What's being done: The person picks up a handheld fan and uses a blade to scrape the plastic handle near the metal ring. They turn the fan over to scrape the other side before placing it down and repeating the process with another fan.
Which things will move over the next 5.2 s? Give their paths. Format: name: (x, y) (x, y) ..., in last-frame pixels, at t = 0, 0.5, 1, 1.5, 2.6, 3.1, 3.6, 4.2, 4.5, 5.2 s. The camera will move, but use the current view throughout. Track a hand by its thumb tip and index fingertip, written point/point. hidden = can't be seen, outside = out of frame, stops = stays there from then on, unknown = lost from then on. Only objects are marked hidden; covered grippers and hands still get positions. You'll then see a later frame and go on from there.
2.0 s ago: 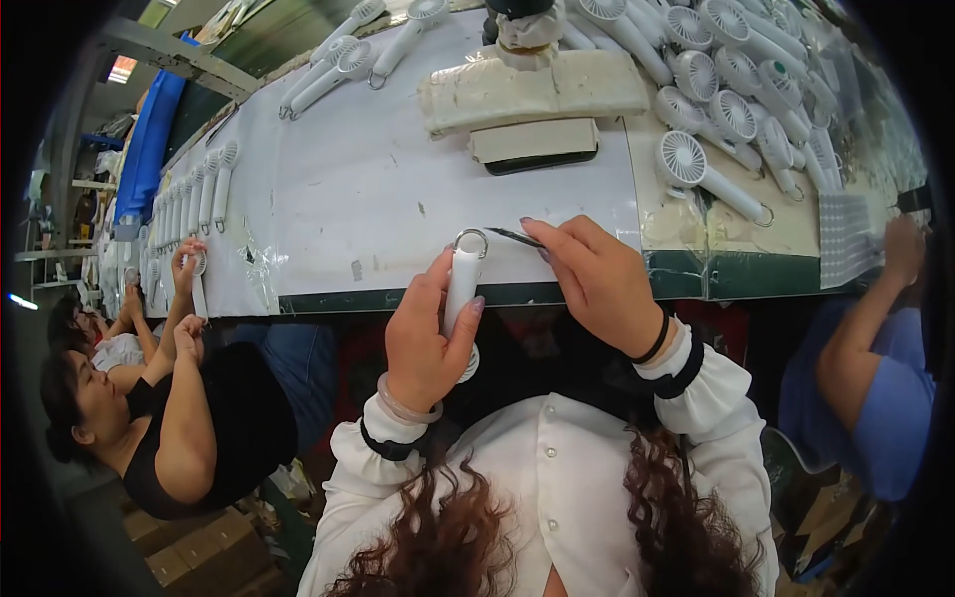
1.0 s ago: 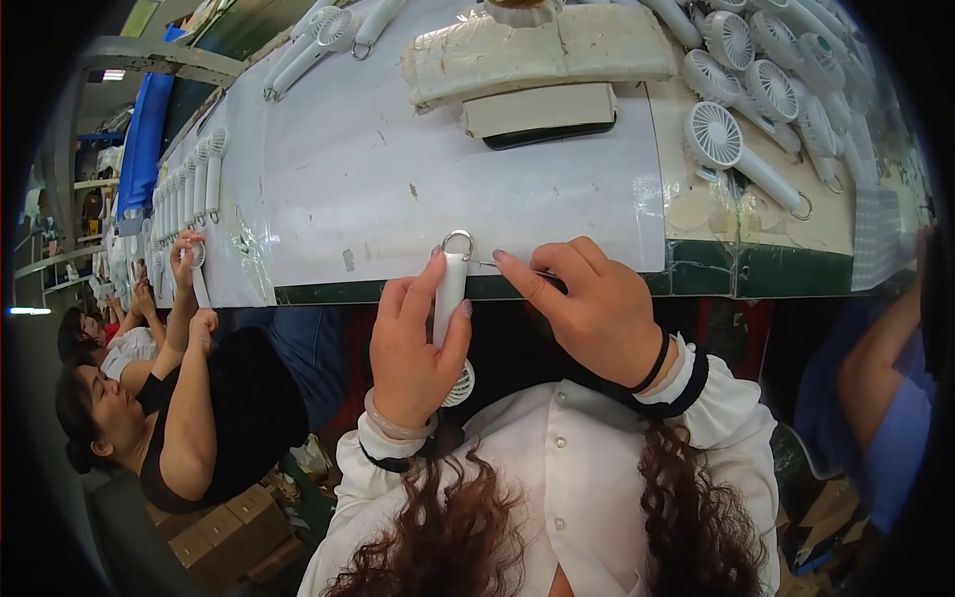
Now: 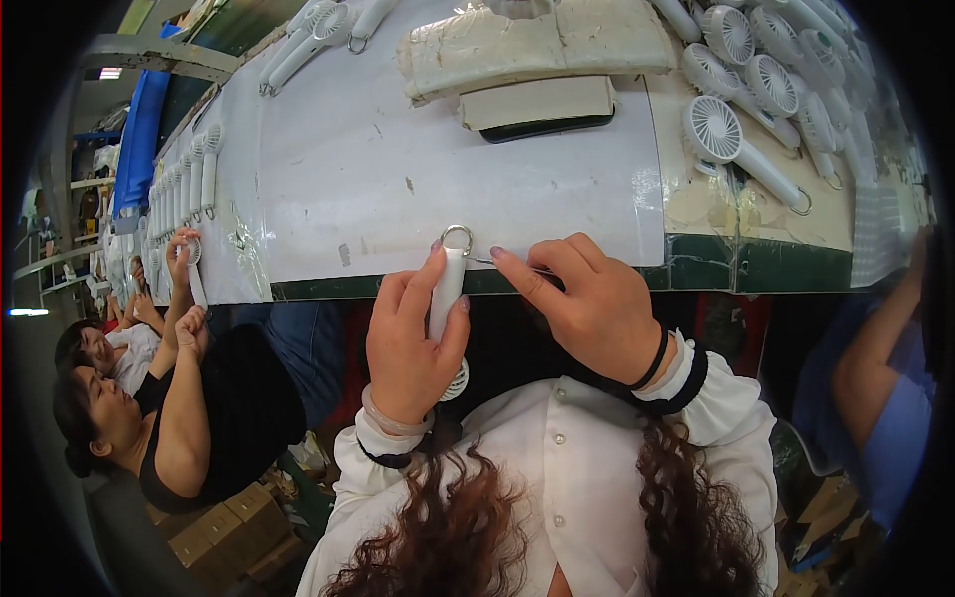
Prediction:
white handheld fan: (446, 303) (445, 303) (444, 304) (445, 302) (442, 302) (438, 299) (439, 338) (459, 287) (402, 201) (510, 132)
metal scraping blade: (497, 263) (501, 263) (497, 262) (500, 264) (497, 259) (496, 254) (533, 188) (538, 171) (564, 165) (637, 122)
left hand: (457, 306)/(440, 251) (457, 305)/(444, 251) (456, 305)/(443, 251) (454, 303)/(443, 249) (448, 298)/(441, 245) (446, 295)/(437, 243) (451, 291)/(490, 262) (415, 247)/(485, 223) (324, 288)/(403, 198) (523, 160)/(516, 148)
right hand: (544, 291)/(498, 255) (546, 293)/(500, 258) (542, 293)/(499, 257) (546, 293)/(498, 257) (547, 291)/(498, 253) (547, 284)/(505, 244) (518, 248)/(502, 242) (527, 191)/(511, 183) (539, 184)/(529, 176) (613, 145)/(597, 144)

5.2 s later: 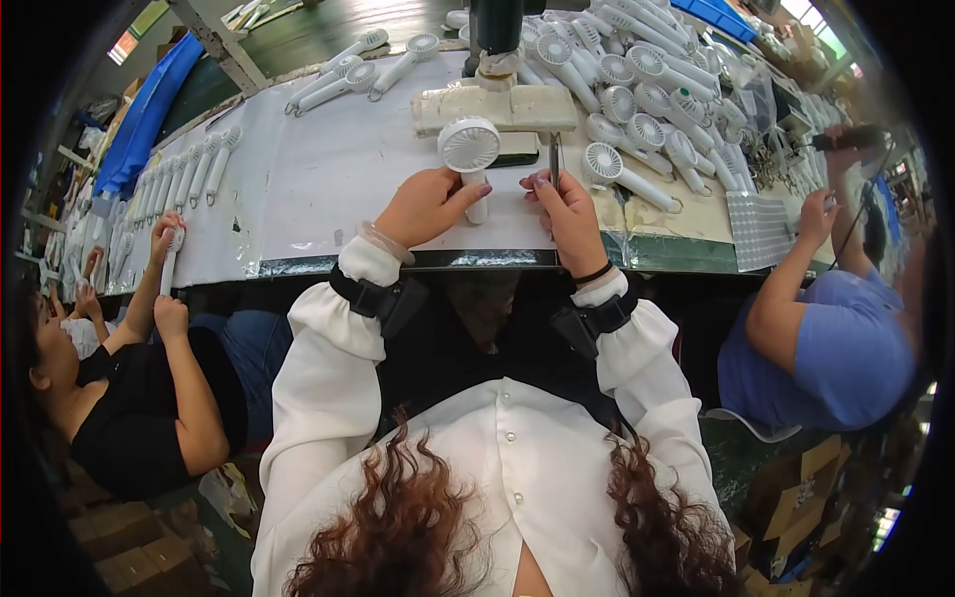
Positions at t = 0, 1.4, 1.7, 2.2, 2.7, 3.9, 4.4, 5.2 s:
white handheld fan: (472, 169) (474, 189) (475, 189) (481, 169) (246, 157) (227, 161) stops
metal scraping blade: (554, 164) (558, 166) (560, 169) (564, 178) (566, 180) (562, 216) (554, 211) (557, 204)
white handheld fan: (401, 66) (401, 66) (401, 66) (401, 66) (401, 66) (401, 66) (401, 66) (362, 90)
white handheld fan: (334, 90) (334, 90) (334, 90) (334, 90) (334, 90) (343, 99) (350, 151) (340, 153)
white handheld fan: (321, 84) (321, 84) (321, 84) (321, 84) (321, 84) (307, 101) (314, 147) (314, 138)
white handheld fan: (354, 51) (354, 51) (354, 51) (354, 51) (354, 51) (354, 57) (352, 97) (343, 97)
left hand: (479, 185)/(473, 183) (482, 229)/(459, 206) (444, 252)/(417, 208) (483, 213)/(464, 184) (243, 163)/(236, 164) (383, 70)/(359, 55) (387, 115)/(362, 96) (372, 114)/(369, 89)
right hand: (538, 179)/(527, 180) (539, 184)/(530, 186) (541, 188)/(533, 189) (549, 192)/(540, 182) (551, 204)/(540, 197) (546, 230)/(535, 223) (539, 226)/(527, 220) (535, 222)/(525, 212)

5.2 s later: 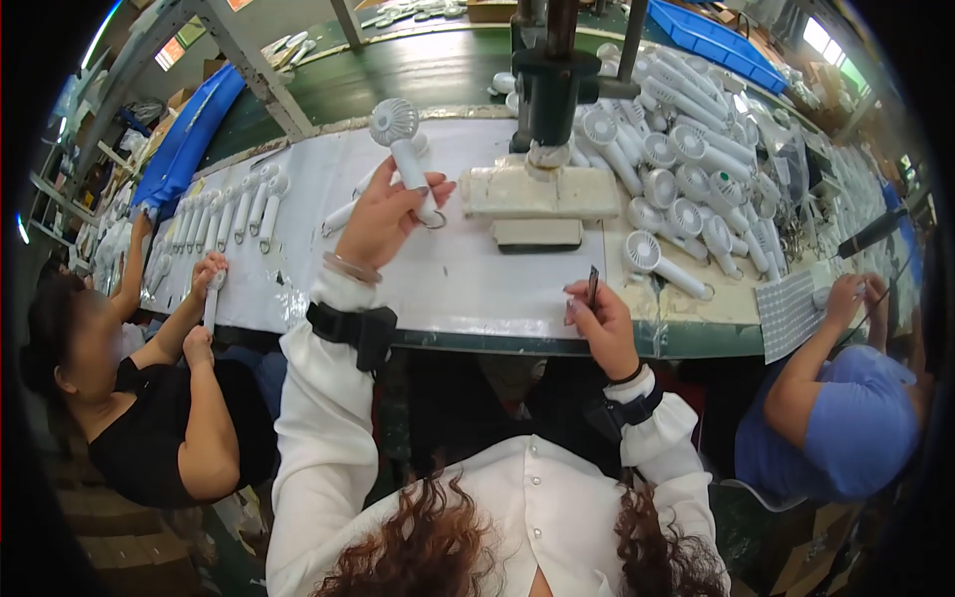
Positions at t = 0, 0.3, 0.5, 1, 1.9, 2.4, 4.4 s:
metal scraping blade: (592, 288) (540, 273) (551, 277) (555, 277) (556, 271) (577, 247) (587, 255)
white handheld fan: (407, 161) (451, 221) (463, 235) (465, 248) (467, 252) (514, 239) (511, 272)
left hand: (417, 187)/(414, 158) (471, 239)/(467, 214) (485, 254)/(481, 232) (506, 273)/(465, 239) (493, 279)/(478, 247) (526, 280)/(510, 260) (534, 305)/(524, 275)
right hand: (570, 305)/(561, 294) (520, 296)/(515, 281) (526, 303)/(521, 294) (525, 298)/(521, 286) (530, 297)/(531, 281) (570, 270)/(561, 253) (580, 277)/(568, 257)

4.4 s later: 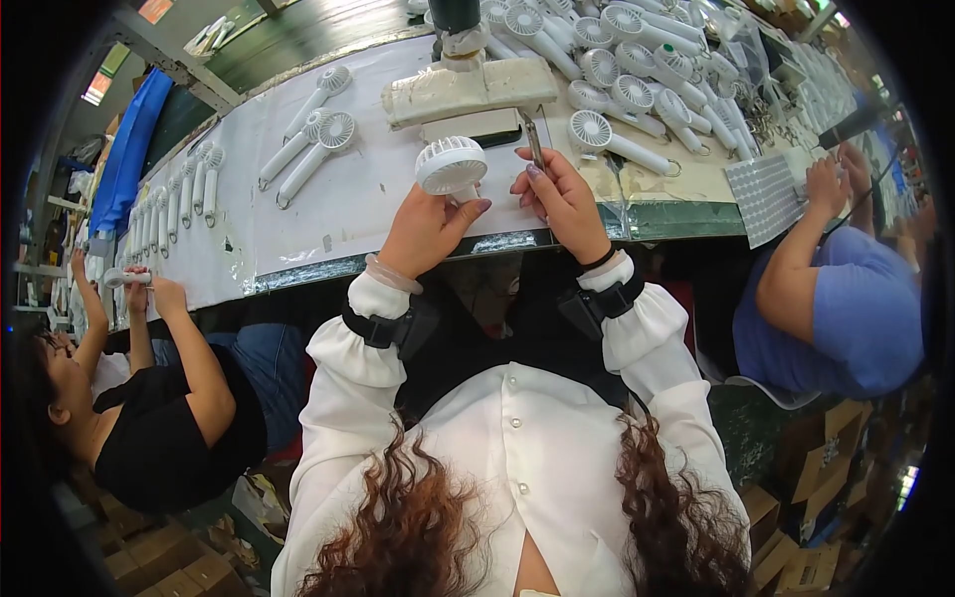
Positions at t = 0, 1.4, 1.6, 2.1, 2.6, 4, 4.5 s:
metal scraping blade: (534, 146) (482, 190) (468, 194) (453, 228) hidden (437, 247) (439, 247)
white handheld fan: (457, 179) (467, 270) (442, 272) (429, 277) (416, 281) (410, 291) (410, 292)
left hand: (486, 208)/(471, 180) (468, 278)/(461, 225) (454, 278)/(442, 223) unknown
right hand: (530, 170)/(515, 153) (492, 208)/(477, 190) (494, 212)/(470, 185) (492, 250)/(456, 224) unknown

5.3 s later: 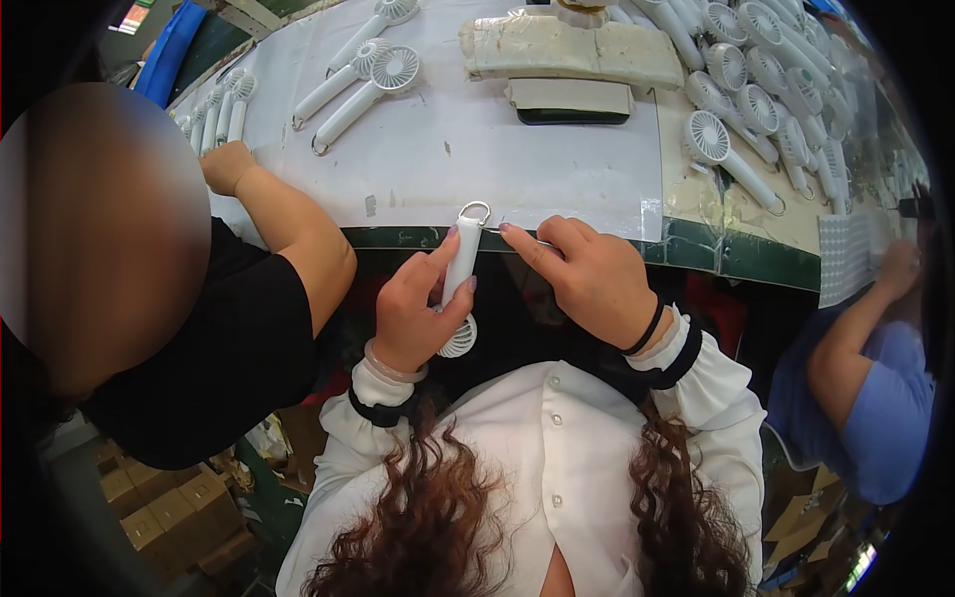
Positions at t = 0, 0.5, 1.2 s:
metal scraping blade: (506, 230) (526, 194) (526, 197)
right hand: (554, 265)/(505, 228) (573, 246)/(530, 202) (584, 223)/(540, 182)

